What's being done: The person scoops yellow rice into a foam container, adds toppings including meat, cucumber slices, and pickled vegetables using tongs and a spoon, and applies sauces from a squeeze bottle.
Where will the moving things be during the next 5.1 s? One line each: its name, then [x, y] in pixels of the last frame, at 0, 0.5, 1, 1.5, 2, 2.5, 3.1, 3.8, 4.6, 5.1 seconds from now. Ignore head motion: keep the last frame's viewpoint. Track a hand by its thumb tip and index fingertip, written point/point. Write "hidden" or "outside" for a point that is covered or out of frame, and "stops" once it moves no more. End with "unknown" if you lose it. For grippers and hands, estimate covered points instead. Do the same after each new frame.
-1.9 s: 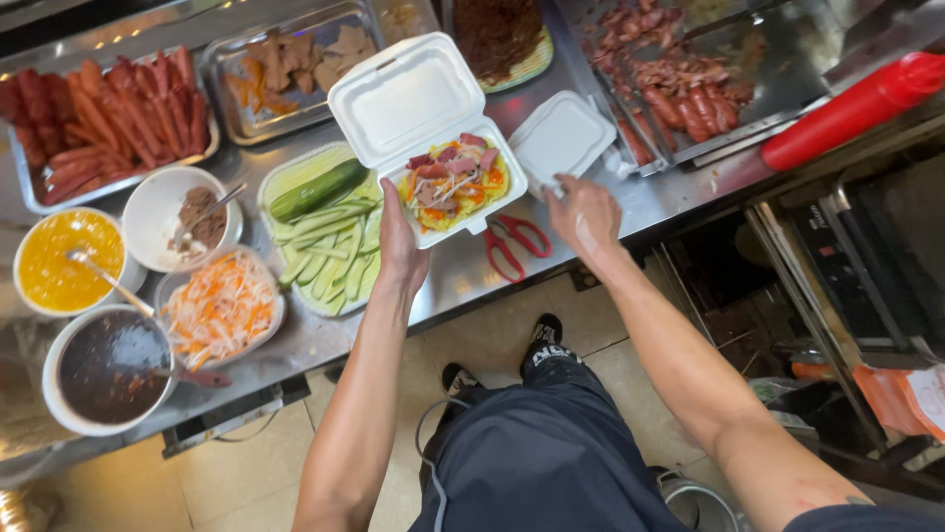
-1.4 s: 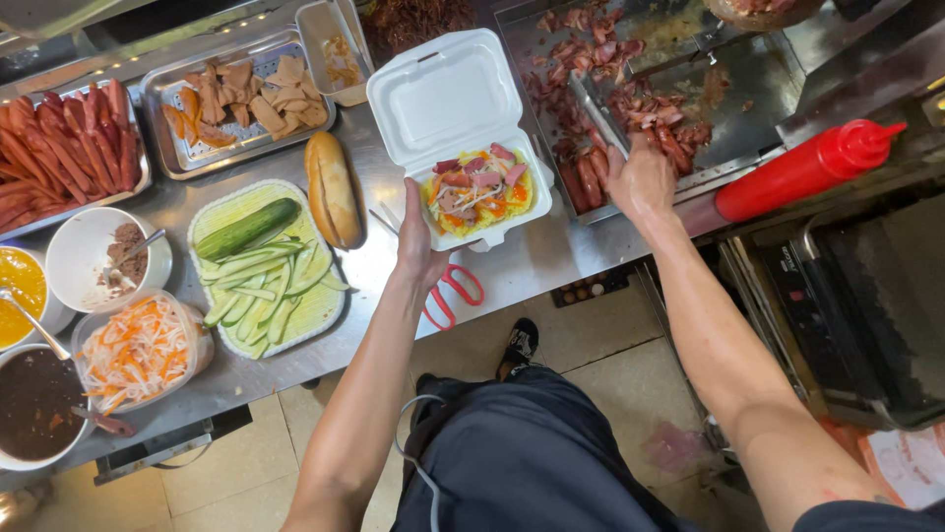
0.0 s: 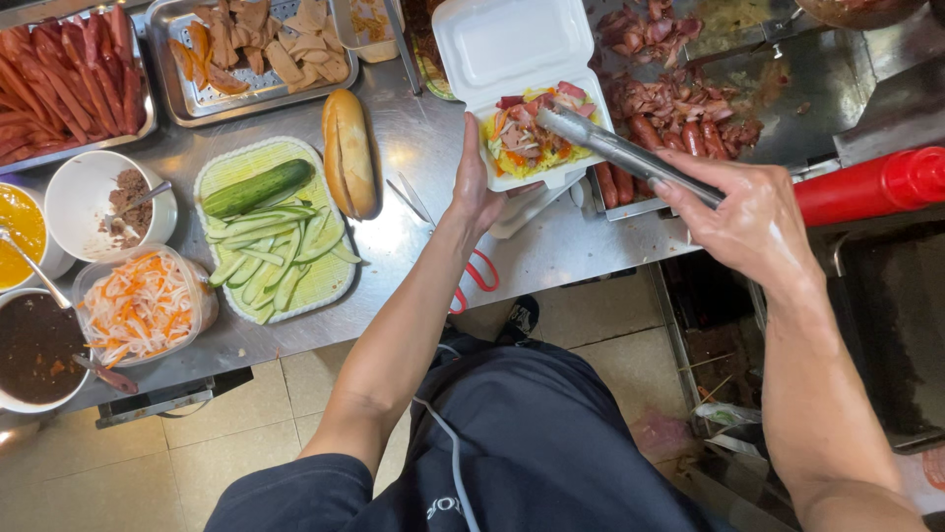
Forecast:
white foam container with rice and meat toppings: [523, 89] [525, 98] [514, 105] [392, 131] [182, 195] [64, 164] [65, 165] [84, 162] [86, 161] [81, 173]
metal tongs: [632, 155] [652, 148] [625, 170] [507, 166] [128, 110] outside outside [18, 140] [89, 175] outside
left hand: [466, 116]/[518, 114] [460, 127]/[514, 122] [448, 135]/[506, 130] [328, 185]/[393, 159] [132, 256]/[194, 213] [21, 228]/[76, 182] [23, 229]/[77, 181] [50, 222]/[100, 176] [39, 221]/[104, 170] [46, 237]/[97, 189]
right hand: [663, 190]/[668, 152] [686, 184]/[690, 148] [663, 204]/[665, 160] [558, 189]/[555, 139] [242, 127]/[228, 84] outside outside [111, 123]/[92, 78] [197, 188]/[179, 134] outside

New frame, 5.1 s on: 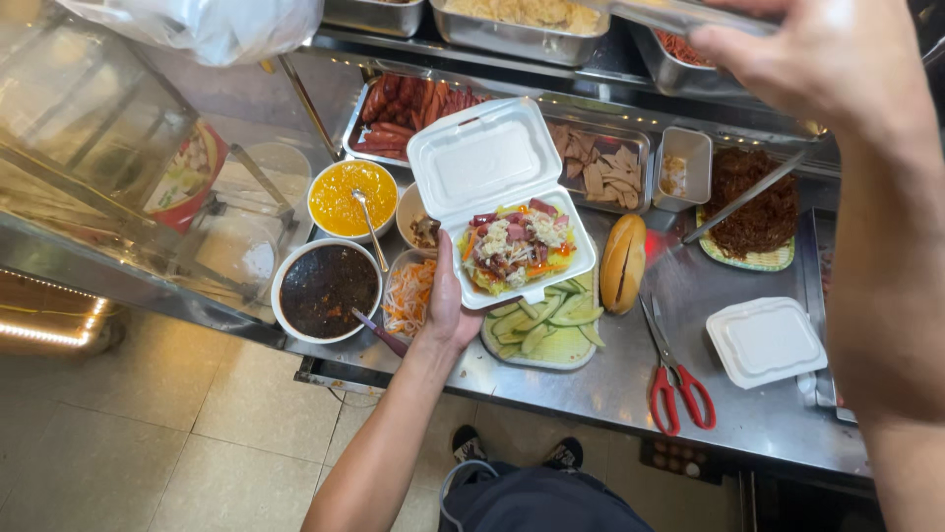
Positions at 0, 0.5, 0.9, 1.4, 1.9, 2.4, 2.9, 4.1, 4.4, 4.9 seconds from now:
white foam container with rice and meat toppings: [499, 202] [496, 196] [501, 198] [507, 203] [517, 216] [374, 299] [312, 348] [288, 374] [284, 368] [280, 361]
metal tongs: [687, 15] outside [632, 98] [662, 250] [677, 258] [563, 284] [546, 313] stops
ladle with dark brown handle: [369, 324] [369, 324] [369, 324] [369, 324] [369, 324] [369, 324] [369, 324] [386, 222] [384, 236] [386, 341]
left hand: [444, 231]/[489, 215] [439, 227]/[484, 209] [445, 228]/[489, 211] [449, 229]/[502, 213] [460, 247]/[504, 224] [338, 360]/[373, 305] [287, 428]/[312, 367] [289, 451]/[307, 382] [290, 436]/[302, 374] [275, 432]/[295, 358]
right hand: [695, 43]/[708, 4] [637, 38]/[641, 11] [699, 60]/[693, 35] [693, 278]/[687, 240] [699, 281]/[698, 237] [579, 297]/[583, 274] [482, 321]/[475, 279] [436, 173]/[434, 172] [457, 163]/[449, 164] [474, 225]/[471, 232]

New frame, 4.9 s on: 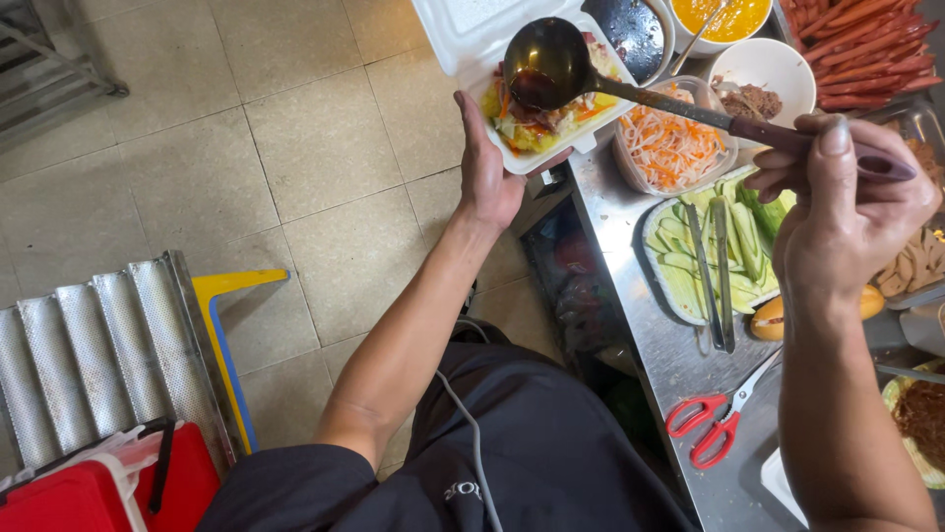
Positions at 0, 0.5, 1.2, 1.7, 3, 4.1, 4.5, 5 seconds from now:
white foam container with rice and meat toppings: [517, 59] [481, 70] [512, 56] [579, 74] [890, 282] [894, 258] [905, 242] [909, 238]
ladle with dark brown handle: [687, 111] [744, 56] [780, 82] [702, 86] [680, 101] stops
small rectangular metal tub: [926, 325] [926, 325] [926, 325] [926, 325] [926, 325] outside outside outside
left hand: [460, 100]/[519, 75] [416, 120]/[481, 88] [444, 106]/[507, 76] [491, 100]/[561, 98] [806, 237]/[835, 284] [817, 221]/[839, 260] [822, 205]/[847, 245] [830, 195]/[857, 246]
right hand: [839, 135]/[810, 141] [914, 155]/[868, 145] [902, 148]/[879, 144] [712, 127]/[721, 113] [927, 361]/[891, 344] [924, 340]/[906, 327] [937, 342]/[909, 333] [941, 343]/[927, 333]

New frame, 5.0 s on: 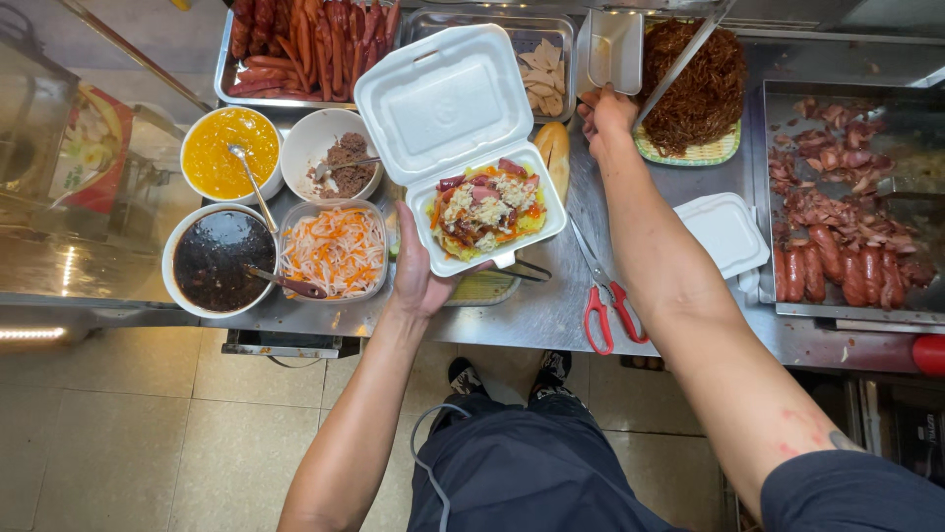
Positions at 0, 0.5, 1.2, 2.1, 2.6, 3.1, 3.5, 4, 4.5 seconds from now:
white foam container with rice and meat toppings: [461, 154] [449, 161] [421, 149] [477, 146] [501, 118] [515, 134] [496, 153] [607, 225] [640, 234]
metal tongs: [514, 270] [514, 270] [533, 230] [621, 95] [650, 108] [663, 185] [631, 209] hidden hidden
small rectangular metal tub: [610, 53] [615, 73] stops
left hand: [398, 203]/[460, 182] [389, 211]/[450, 191] [367, 199]/[425, 171] [423, 192]/[470, 175] [450, 161]/[496, 146] [457, 166]/[509, 153] [436, 189]/[495, 176] [514, 220]/[569, 227] [540, 208]/[590, 203]
right hand: [608, 85]/[598, 89] [600, 92]/[592, 97] [547, 243]/[559, 224] [618, 81]/[638, 72] [663, 124]/[677, 100] [684, 226]/[700, 191] [637, 245]/[654, 231] [638, 178]/[604, 174] [660, 224]/[632, 185]

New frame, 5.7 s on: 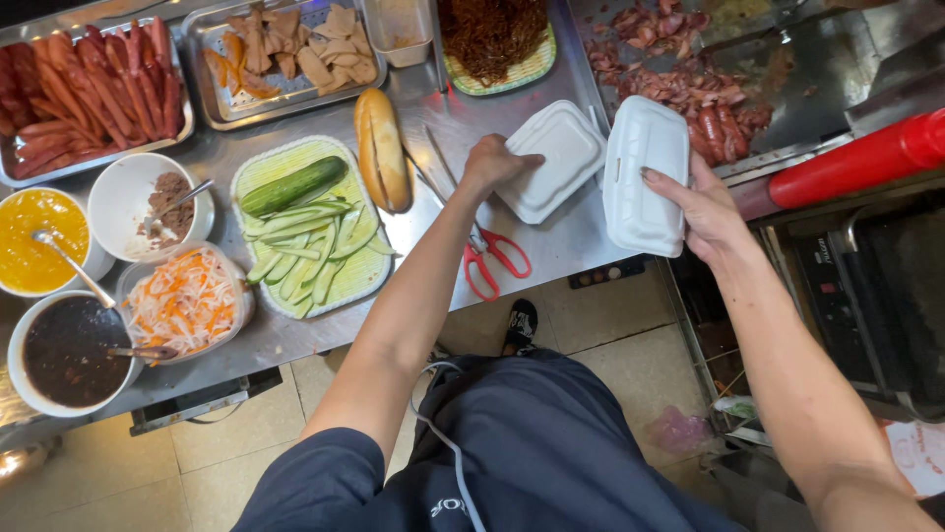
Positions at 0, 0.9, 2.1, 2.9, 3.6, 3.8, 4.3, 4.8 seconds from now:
white foam container with rice and meat toppings: [647, 176] [547, 135] [519, 105] stops
white foam container with yellow rice: [551, 160] [426, 179] [134, 278] outside outside outside outside outside
long metal pâté spoon: [179, 204] [179, 204] hidden [98, 182] [135, 186] [128, 196] [41, 176] outside
left hand: [537, 159]/[507, 150] [363, 188]/[406, 158] [45, 362]/[138, 298] outside/[12, 321] outside/[12, 323] outside/[15, 325] outside/[8, 286] outside
right hand: [647, 179]/[655, 142] [540, 140]/[573, 95] [220, 229]/[219, 226] [102, 170]/[103, 169] [150, 174]/[156, 175] [147, 190]/[155, 188] [108, 154]/[105, 158] [130, 274]/[94, 278]

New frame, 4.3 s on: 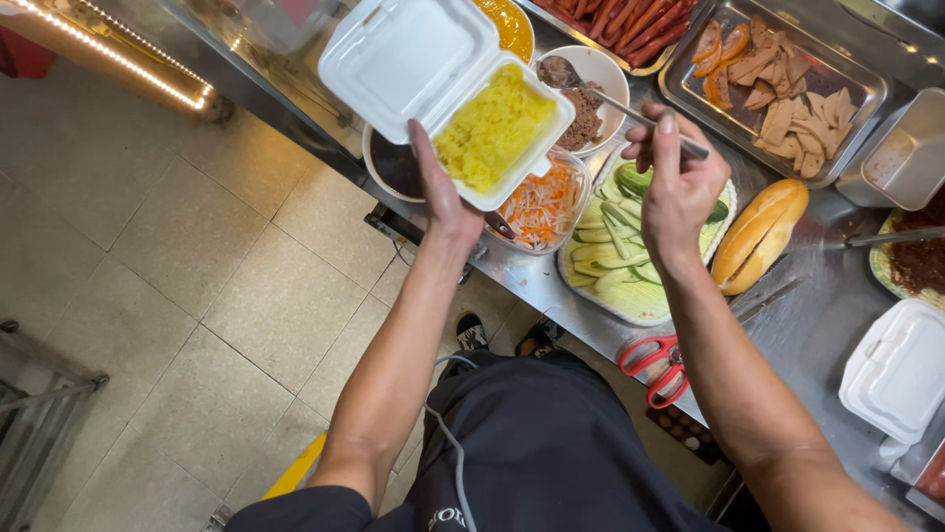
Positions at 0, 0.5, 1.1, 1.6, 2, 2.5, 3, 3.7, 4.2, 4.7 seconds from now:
white foam container with yellow rice: [447, 93] [469, 52] [468, 78] [463, 82] [474, 78] [470, 94] [473, 119] [821, 294] [931, 388] [892, 358]
long metal pâté spoon: [626, 109] [540, 191] [657, 121] [564, 187] [601, 158] [613, 135] [617, 146] [665, 180] stops
left hand: [411, 129]/[444, 104] [427, 93]/[463, 66] [412, 129]/[458, 93] [418, 130]/[462, 102] [423, 130]/[465, 99] [419, 138]/[466, 107] [400, 152]/[457, 122] [743, 255]/[803, 274] [871, 349]/[902, 365] [834, 320]/[869, 355]
right hand: [661, 128]/[642, 118] [584, 232]/[574, 218] [724, 124]/[701, 118] [623, 177]/[601, 182] [667, 151]/[643, 154] [672, 116]/[653, 122] [631, 139]/[631, 132] [926, 414]/[905, 404] outside outside

